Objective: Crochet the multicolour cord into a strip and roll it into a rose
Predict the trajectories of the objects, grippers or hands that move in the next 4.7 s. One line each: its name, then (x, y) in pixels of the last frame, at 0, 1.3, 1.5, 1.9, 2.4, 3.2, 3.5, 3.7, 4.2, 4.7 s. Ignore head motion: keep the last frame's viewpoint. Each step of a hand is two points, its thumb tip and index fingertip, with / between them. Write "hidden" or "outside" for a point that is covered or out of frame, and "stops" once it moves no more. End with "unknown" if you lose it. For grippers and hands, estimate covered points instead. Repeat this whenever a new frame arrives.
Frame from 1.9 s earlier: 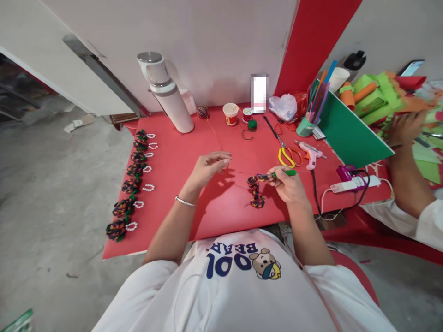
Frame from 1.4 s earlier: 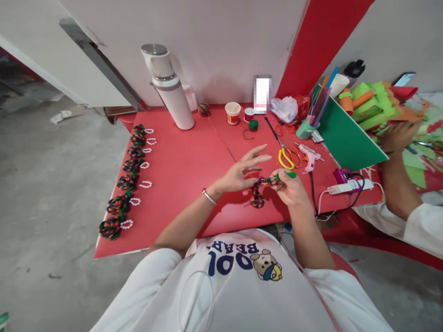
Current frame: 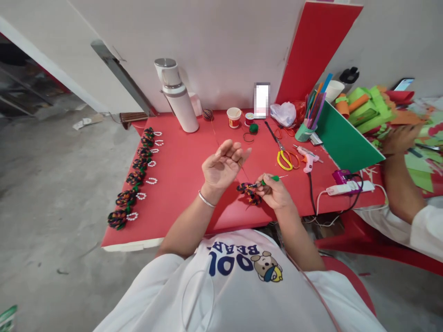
green-handled crochet hook: hidden (277, 173) (276, 173) (275, 174) (275, 175) (268, 189) (277, 186) (276, 185) (276, 188) (280, 190)
left hand: (220, 148)/(239, 141) (253, 180)/(260, 164) (257, 182)/(259, 160) (256, 170)/(261, 162) (259, 176)/(259, 160) (262, 170)/(254, 152) (261, 171)/(257, 154) (261, 172)/(254, 152) (255, 175)/(258, 160) (252, 178)/(258, 165)

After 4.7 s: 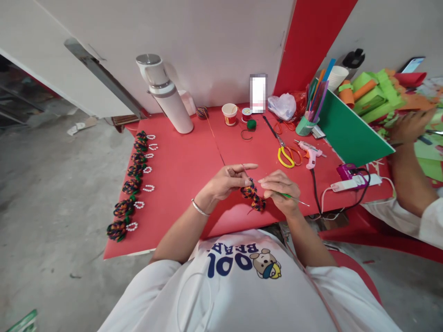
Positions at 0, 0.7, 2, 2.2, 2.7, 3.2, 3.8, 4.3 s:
green-handled crochet hook: (283, 195) (276, 183) (270, 183) (269, 182) (275, 179) (277, 179) (274, 175) (277, 172)
left hand: (252, 184)/(258, 167) (260, 181)/(261, 164) (249, 175)/(251, 164) (250, 175)/(251, 163) (249, 172)/(251, 162) (251, 173)/(252, 161) (249, 169)/(250, 159) (248, 169)/(252, 163)
right hand: (261, 195)/(260, 187) (265, 181)/(259, 176) (255, 178)/(255, 177) (256, 176)/(255, 174) (265, 173)/(263, 173) stops

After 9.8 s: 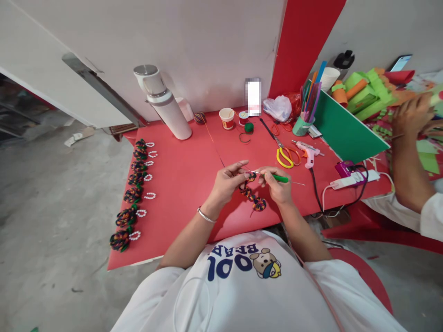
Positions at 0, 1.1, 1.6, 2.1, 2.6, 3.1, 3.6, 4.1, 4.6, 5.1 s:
multicolour crocheted strip: (252, 194) (253, 194) (253, 199) (254, 215) (247, 208) (244, 202) (247, 199) (248, 201) (244, 203) (245, 198)
green-handled crochet hook: (278, 177) (280, 178) (269, 194) (283, 198) (278, 186) (272, 181) (268, 190) (266, 195) (278, 182) (270, 182)
left hand: (252, 175)/(249, 162) (252, 175)/(249, 163) (258, 185)/(253, 168) (256, 196)/(252, 180) (245, 189)/(245, 176) (241, 179)/(239, 169) (245, 176)/(241, 166) (245, 181)/(243, 168) (243, 183)/(244, 170) (244, 180)/(242, 165)
right hand: (265, 172)/(260, 173) (266, 172)/(261, 173) (257, 188)/(255, 182) (273, 194)/(264, 189) (267, 185)/(260, 184) (257, 179)/(253, 182) (251, 184)/(246, 183) (249, 189)/(246, 186) (260, 182)/(256, 185) (259, 180)/(254, 179)

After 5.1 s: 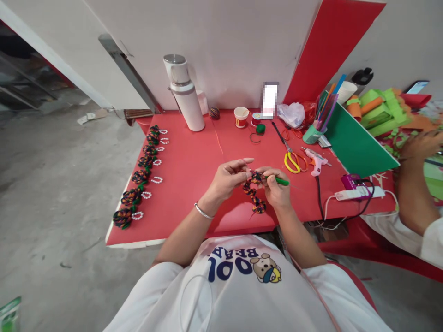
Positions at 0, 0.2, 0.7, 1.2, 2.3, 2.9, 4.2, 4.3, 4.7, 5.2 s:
green-handled crochet hook: (279, 181) (279, 180) (279, 182) (280, 184) (274, 192) (277, 192) (273, 190) (276, 185) (281, 180) (281, 183)
right hand: (269, 177)/(263, 176) (269, 176)/(262, 175) (269, 176)/(262, 176) (267, 177)/(262, 176) (262, 184)/(259, 180) (265, 186)/(260, 183) (263, 182)/(260, 177) (267, 180)/(261, 178) (271, 179)/(265, 180) (266, 179)/(261, 180)

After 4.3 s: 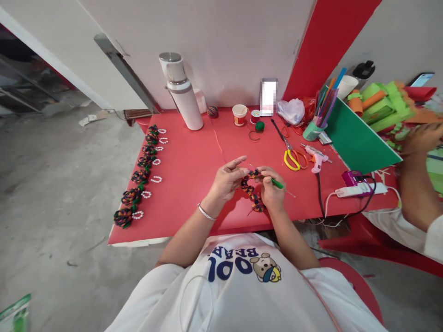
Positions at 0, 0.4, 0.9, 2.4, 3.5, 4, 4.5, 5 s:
green-handled crochet hook: (275, 183) (279, 177) (279, 180) (278, 178) (274, 186) (275, 195) (283, 192) (285, 186)
left hand: (252, 171)/(248, 159) (253, 172)/(249, 162) (252, 173)/(247, 158) (254, 173)/(253, 162) (256, 175)/(251, 159) (253, 180)/(255, 166) (251, 180)/(252, 168) (249, 184)/(255, 174)
right hand: (265, 178)/(259, 176) (270, 177)/(263, 178) (264, 177)/(259, 178) (269, 177)/(261, 177) (257, 182)/(252, 178) (256, 191)/(253, 185) (260, 192)/(257, 186) (269, 189)/(263, 187)

